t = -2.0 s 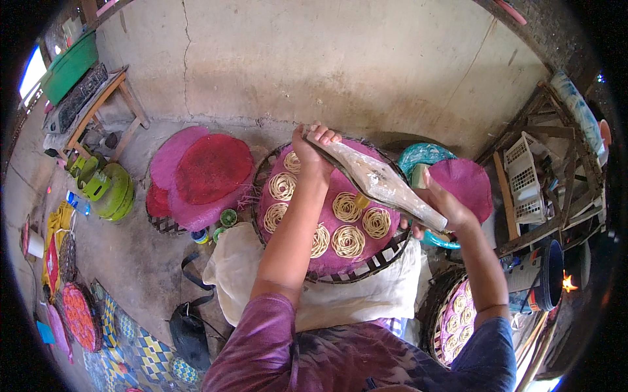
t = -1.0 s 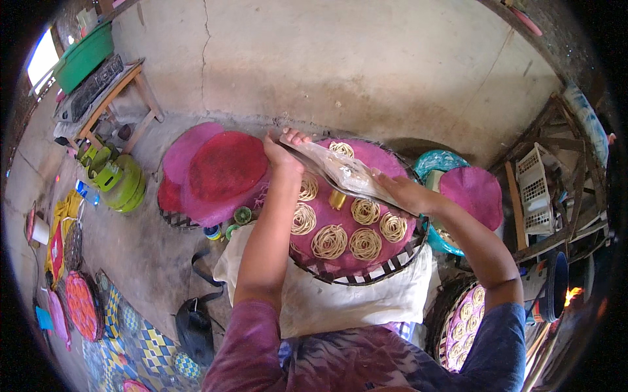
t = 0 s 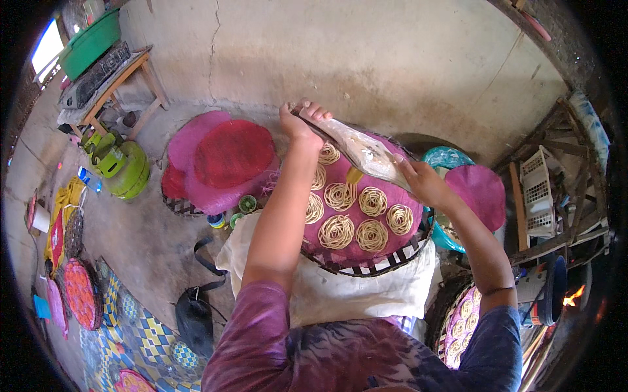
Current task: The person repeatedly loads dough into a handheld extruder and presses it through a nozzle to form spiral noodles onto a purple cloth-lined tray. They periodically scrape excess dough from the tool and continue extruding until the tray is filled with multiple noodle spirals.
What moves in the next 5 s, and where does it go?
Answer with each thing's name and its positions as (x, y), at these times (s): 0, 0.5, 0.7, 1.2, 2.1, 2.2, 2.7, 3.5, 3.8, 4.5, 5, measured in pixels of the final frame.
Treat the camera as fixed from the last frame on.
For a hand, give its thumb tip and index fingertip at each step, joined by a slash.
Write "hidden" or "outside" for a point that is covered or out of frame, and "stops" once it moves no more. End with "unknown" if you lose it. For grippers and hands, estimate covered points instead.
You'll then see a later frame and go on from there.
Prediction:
pale wooden extruder plunger: (363, 151) (371, 154) (374, 152) (392, 158) (337, 315) (337, 310) (315, 299) (367, 297) (486, 197) (234, 221) (230, 234)
dark-handled extruder barrel with brass nozzle: (356, 168) (359, 171) (361, 169) (377, 169) (333, 301) (334, 295) (342, 279) (360, 237) (284, 198) (173, 203) (179, 213)
left hand: (286, 98)/(304, 103) (347, 157)/(353, 166) (349, 160)/(352, 171) (339, 187)/(334, 176) (350, 320)/(356, 302) (345, 312)/(351, 294) (325, 308)/(330, 290) (382, 277)/(389, 261) (308, 218)/(308, 197) (157, 183)/(162, 168) (177, 199)/(184, 188)
right hand: (397, 158)/(402, 184) (406, 165)/(403, 190) (406, 165)/(403, 187) (425, 180)/(416, 198) (427, 198)/(416, 197) (428, 215)/(417, 214) (395, 266)/(366, 268) (352, 309)/(325, 265) (536, 144)/(532, 124) (471, 264)/(447, 255) (466, 238)/(469, 234)

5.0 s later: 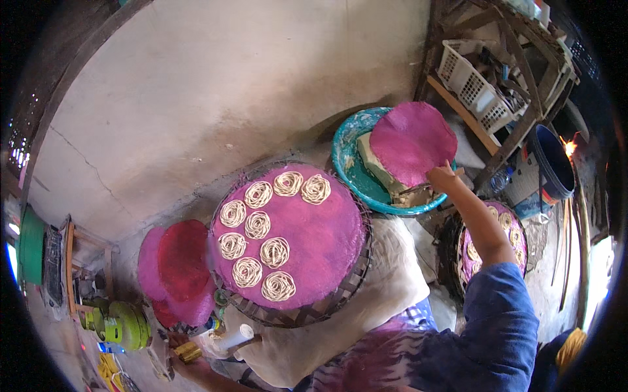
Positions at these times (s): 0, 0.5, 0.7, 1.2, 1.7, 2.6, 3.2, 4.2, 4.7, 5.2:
pale wooden extruder plunger: (216, 344) (219, 338) (214, 339) (214, 340) (202, 343) (175, 349) hidden hidden (191, 351) (222, 352)
dark-handled extruder barrel with brass nozzle: (172, 355) (163, 343) (161, 345) (159, 349) (234, 283) (194, 285) (192, 281) (175, 282) (102, 317) (121, 305)
dough-covered wooden spatula: (424, 184) (376, 157) (364, 164) (412, 191) (335, 217) (212, 323) (205, 333) (210, 287) (259, 283) (281, 318)
left hand: (162, 348)/(161, 334) (163, 332)/(161, 328) (163, 337)/(165, 335) (161, 338)/(160, 332) (240, 287)/(219, 274) (207, 279)/(188, 272) (206, 283)/(184, 274) (174, 279)/(158, 273) (111, 321)/(115, 316) (131, 313)/(140, 309)
right hand: (430, 185)/(430, 177) (381, 159)/(382, 159) (378, 173)/(380, 171) (415, 188)/(419, 189) (401, 217)/(379, 219) (311, 296)/(273, 280) (289, 303)/(235, 295) (279, 300)/(248, 281) (321, 264)/(287, 262) (342, 284)/(310, 289)

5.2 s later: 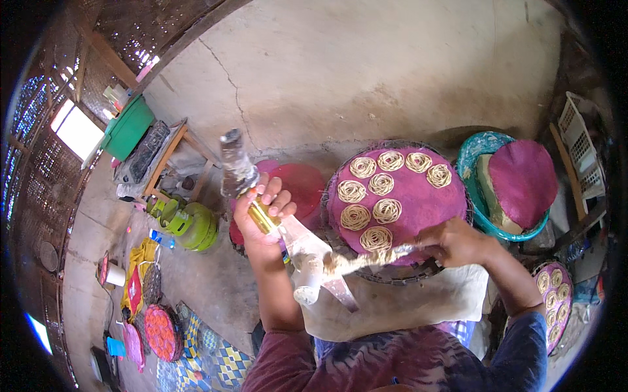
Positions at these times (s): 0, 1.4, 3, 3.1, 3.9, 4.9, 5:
pale wooden extruder plunger: (310, 261) (436, 231) (420, 183) (418, 185) (425, 193) (331, 313) (331, 313)
dark-handled extruder barrel with brass nozzle: (242, 181) (380, 271) (410, 212) (409, 214) (413, 215) (323, 292) (323, 292)
dough-covered wooden spatula: (373, 259) (510, 225) stops
left hand: (250, 191)/(258, 193) (404, 283)/(408, 257) (327, 140)/(349, 139) (325, 143)/(348, 142) (324, 162)/(329, 166) (239, 238)/(291, 302) (239, 238)/(291, 302)
right hand: (433, 256)/(407, 247) (438, 292)/(455, 213) (466, 201)/(466, 231) (465, 207)/(464, 239) (437, 234)/(423, 233) (439, 232)/(431, 224) (440, 232)/(431, 223)

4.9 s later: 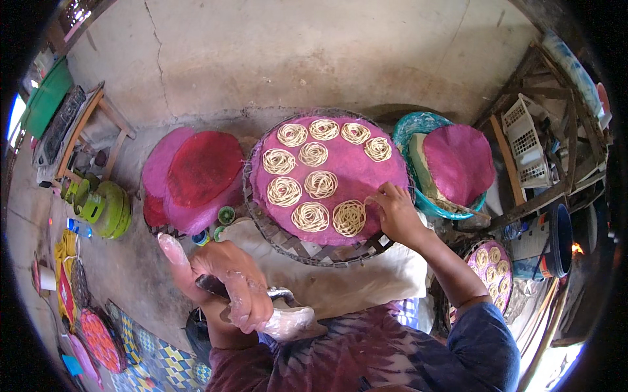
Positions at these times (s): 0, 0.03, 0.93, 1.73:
pale wooden extruder plunger: (286, 322) (286, 322) (290, 323) (361, 108)
dark-handled extruder barrel with brass nozzle: (270, 297) (270, 297) (269, 299) (352, 131)
left hand: (149, 230)/(232, 316) (149, 231)/(232, 316) (152, 244)/(236, 316) (275, 75)/(298, 70)
right hand: (380, 209)/(370, 200) (380, 209)/(370, 199) (372, 220)/(355, 215) (397, 105)/(385, 140)

